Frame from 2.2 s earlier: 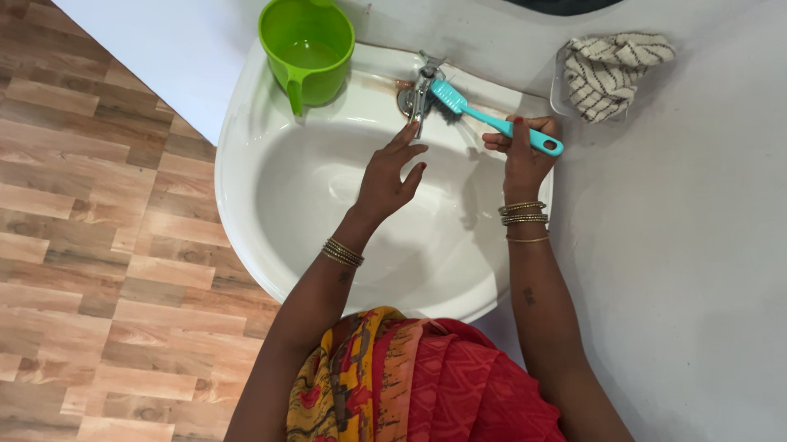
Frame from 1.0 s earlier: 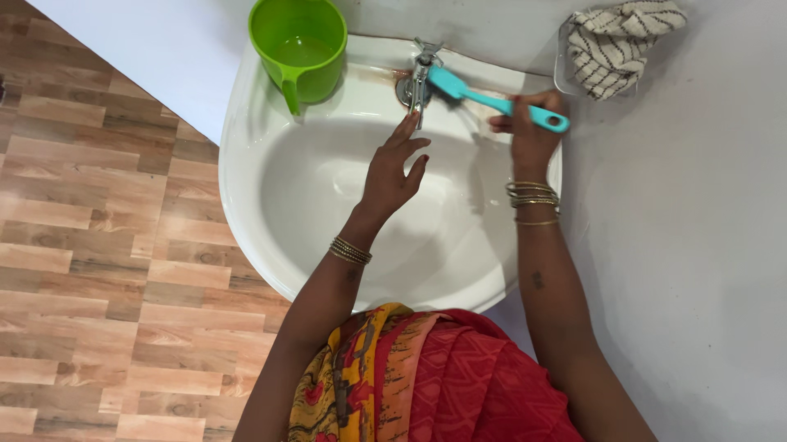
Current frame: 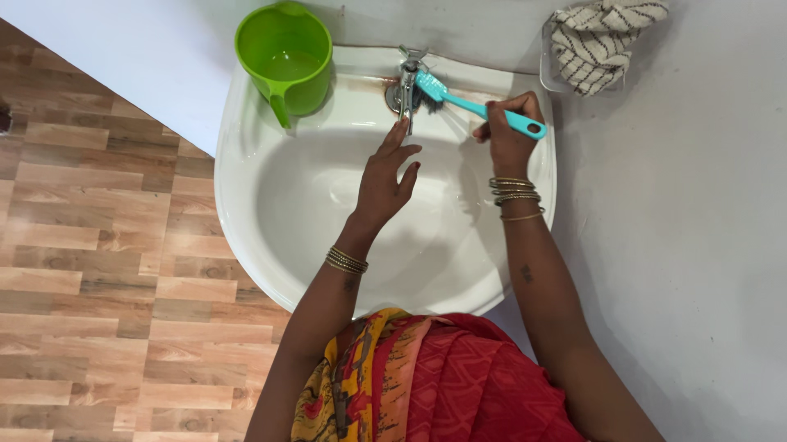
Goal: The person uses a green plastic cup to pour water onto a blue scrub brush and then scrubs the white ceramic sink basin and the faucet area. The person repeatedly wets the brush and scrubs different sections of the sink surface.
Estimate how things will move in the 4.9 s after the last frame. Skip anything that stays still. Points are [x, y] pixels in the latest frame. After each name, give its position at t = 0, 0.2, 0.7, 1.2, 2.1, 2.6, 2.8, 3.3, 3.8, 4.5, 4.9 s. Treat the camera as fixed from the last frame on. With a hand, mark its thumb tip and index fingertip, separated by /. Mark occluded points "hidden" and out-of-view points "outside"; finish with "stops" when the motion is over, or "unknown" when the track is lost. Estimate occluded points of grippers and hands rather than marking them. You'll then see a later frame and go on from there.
turquoise scrub brush: [478, 109] [488, 114] [482, 105] [471, 111] [477, 121] [474, 120] [475, 113] [481, 109] [497, 109] [479, 110] [473, 111]
right hand: [493, 100]/[505, 110] [502, 105]/[515, 113] [493, 93]/[505, 103] [481, 105]/[491, 115] [495, 113]/[505, 125] [487, 113]/[498, 124] [486, 100]/[496, 112] [493, 98]/[504, 106] [511, 96]/[523, 106] [490, 100]/[500, 110] [481, 101]/[493, 111]

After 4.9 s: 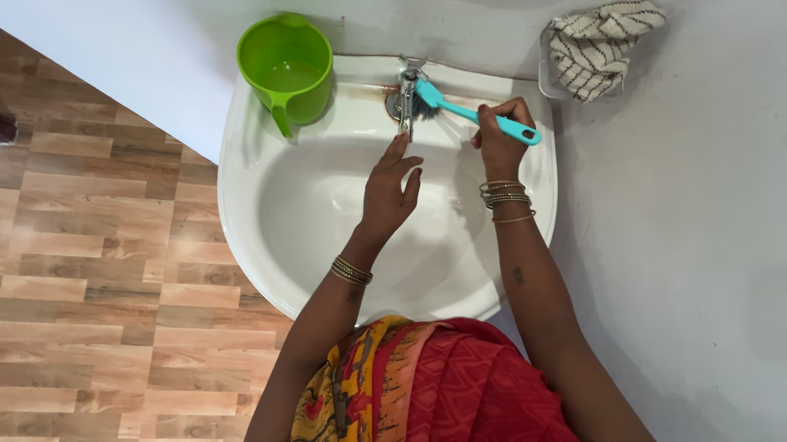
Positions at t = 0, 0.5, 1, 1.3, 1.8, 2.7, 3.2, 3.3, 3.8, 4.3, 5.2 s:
turquoise scrub brush: [475, 117] [481, 118] [476, 129] [474, 129] [466, 124] [468, 134] [471, 126] [477, 122] [464, 127] [476, 127] [485, 122]
right hand: [482, 107]/[494, 117] [489, 109]/[501, 119] [486, 122]/[498, 134] [485, 119]/[495, 132] [472, 116]/[483, 128] [477, 129]/[487, 140] [481, 119]/[493, 132] [486, 112]/[496, 123] [474, 119]/[484, 131] [485, 118]/[495, 130] [490, 112]/[503, 122]

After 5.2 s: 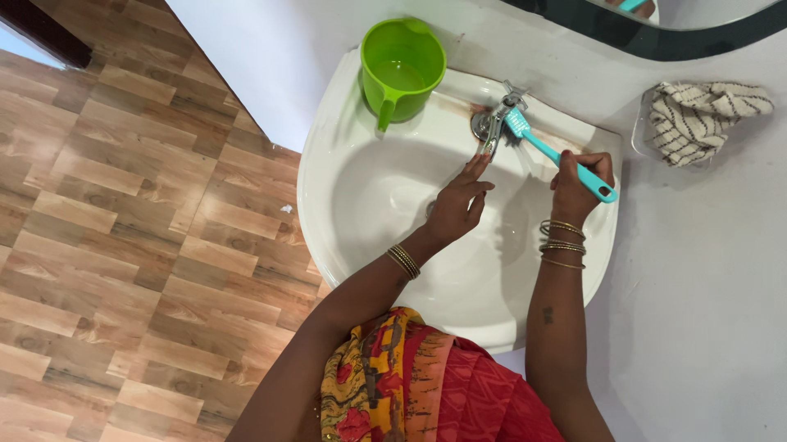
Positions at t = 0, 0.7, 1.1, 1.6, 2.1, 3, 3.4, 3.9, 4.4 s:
turquoise scrub brush: [558, 158] [571, 168] [568, 164] [558, 161] [557, 166] [549, 164] stops
left hand: [482, 192]/[492, 187] [478, 195]/[489, 190] [482, 197]/[493, 192] [522, 314]/[535, 293] [490, 180]/[491, 152] [483, 195]/[486, 172] [484, 197]/[484, 179] [483, 197]/[484, 179] [479, 180]/[482, 174]
right hand: [566, 151]/[576, 163] [585, 163]/[595, 175] [578, 158]/[590, 169] [571, 155]/[582, 166] [569, 162]/[579, 172] [559, 156]/[570, 167] [557, 158]/[568, 167] stops

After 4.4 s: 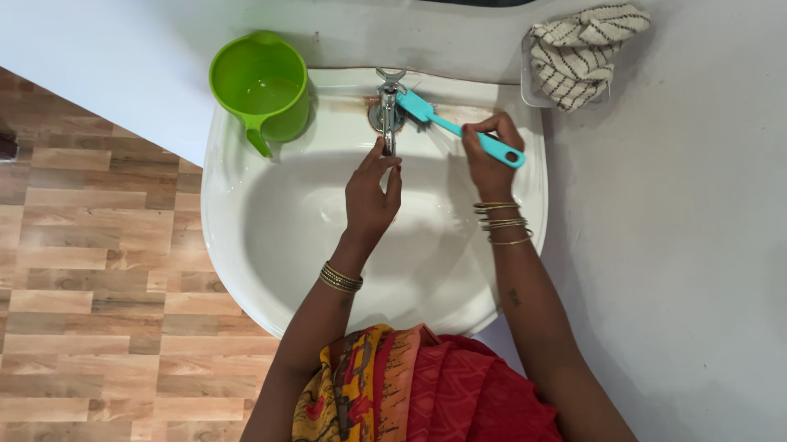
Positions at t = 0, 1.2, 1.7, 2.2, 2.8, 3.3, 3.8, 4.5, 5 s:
turquoise scrub brush: [459, 130] [465, 139] [460, 131] [454, 129] [452, 137] [454, 158] [470, 147] [462, 150] [497, 156]
left hand: [396, 170]/[398, 163] [407, 183]/[402, 169] stops
right hand: [467, 127]/[478, 133] [474, 131]/[482, 140] [470, 125]/[479, 134] [463, 125]/[473, 134] [460, 133]/[471, 140] [462, 159]/[474, 171] [470, 146]/[480, 152] [464, 158]/[471, 158] [492, 161]/[500, 163]

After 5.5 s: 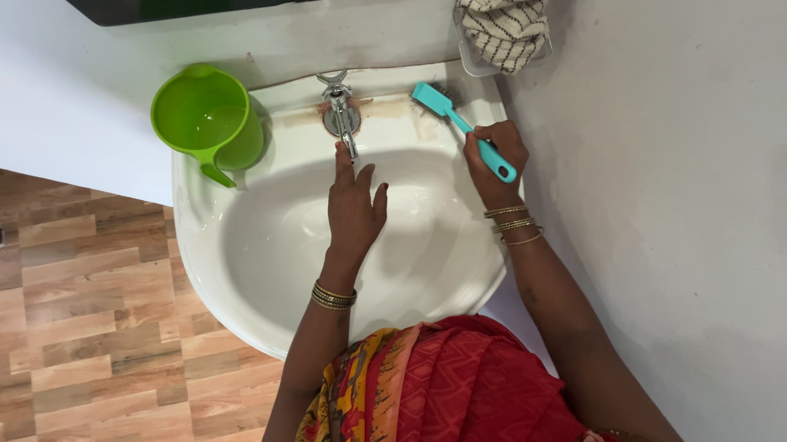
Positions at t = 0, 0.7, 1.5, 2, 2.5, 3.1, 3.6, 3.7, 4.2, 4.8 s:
turquoise scrub brush: [465, 129] [416, 134] [459, 132] [461, 136] [469, 145] [452, 151] [448, 166] [437, 161] [433, 146] [440, 123]
right hand: [468, 135]/[476, 134] [419, 142]/[428, 141] [462, 139]/[467, 141] [465, 143]/[472, 143] [465, 147]/[478, 146] [448, 154]/[460, 156] [446, 169]/[457, 173] [436, 163]/[445, 168] [429, 152]/[440, 155] [436, 123]/[450, 126]

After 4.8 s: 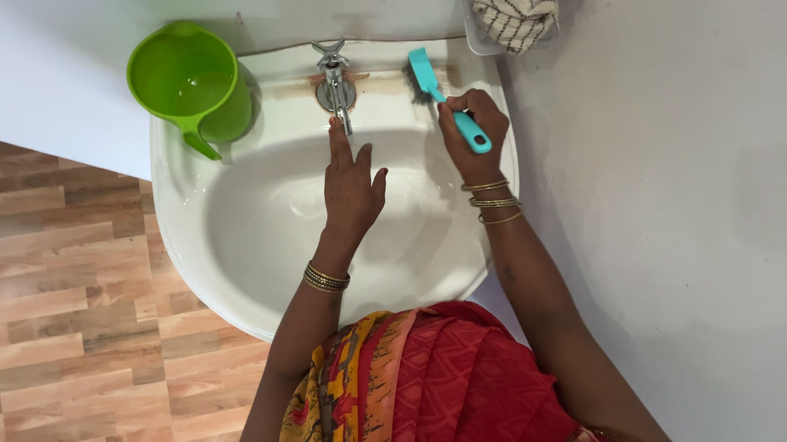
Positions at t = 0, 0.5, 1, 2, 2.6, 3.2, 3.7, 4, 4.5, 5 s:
turquoise scrub brush: [445, 103] [451, 111] [457, 119] [454, 137] [434, 147] [446, 110] [456, 108] [436, 146] [441, 137] [433, 126]
right hand: [441, 103]/[455, 107] [445, 112]/[457, 113] [450, 118]/[464, 119] [450, 140]/[461, 146] [428, 152]/[439, 157] [441, 115]/[452, 117] [449, 110]/[461, 114] [429, 151]/[442, 155] [435, 142]/[445, 145] [426, 134]/[433, 136]

